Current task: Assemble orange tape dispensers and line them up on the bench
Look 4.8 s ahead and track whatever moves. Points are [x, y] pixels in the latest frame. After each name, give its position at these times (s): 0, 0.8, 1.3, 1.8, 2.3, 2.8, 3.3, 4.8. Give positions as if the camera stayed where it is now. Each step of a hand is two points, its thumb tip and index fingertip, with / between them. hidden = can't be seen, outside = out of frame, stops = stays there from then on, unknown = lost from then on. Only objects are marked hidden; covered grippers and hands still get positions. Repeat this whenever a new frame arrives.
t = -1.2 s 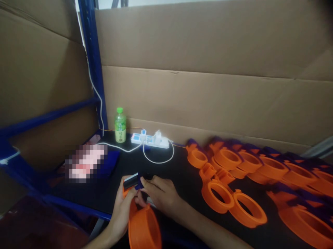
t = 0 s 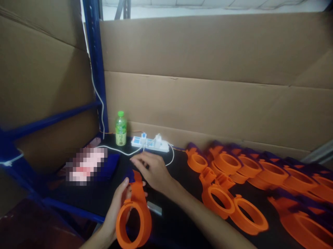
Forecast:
orange tape dispenser body: [134, 214] [135, 213] [143, 215] [142, 215] [142, 208] [145, 212] [143, 211] hidden
dark blue plastic side cover: [108, 166] [119, 158] [135, 182] [140, 183] [141, 184] [146, 200] [146, 200] hidden
left hand: [129, 179]/[141, 182] [129, 179]/[141, 183] [131, 182]/[135, 179] [126, 177]/[140, 179] [127, 179]/[133, 174] [131, 191]/[126, 175] [132, 196]/[129, 176] [131, 180]/[139, 177]
right hand: [133, 161]/[131, 163] [123, 155]/[127, 160] [139, 190]/[133, 179] [141, 191]/[138, 178] [142, 189]/[143, 180] [144, 186]/[147, 185] [143, 181]/[141, 181] unknown

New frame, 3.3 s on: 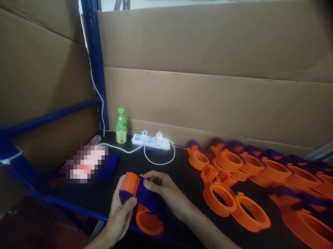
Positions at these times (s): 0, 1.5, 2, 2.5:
orange tape dispenser body: [145, 210] hidden [298, 221] [291, 219]
dark blue plastic side cover: [147, 199] hidden [293, 200] [289, 197]
left hand: [133, 194]/[129, 174] [132, 178]/[140, 175] [135, 179]/[141, 178] [138, 181]/[143, 180]

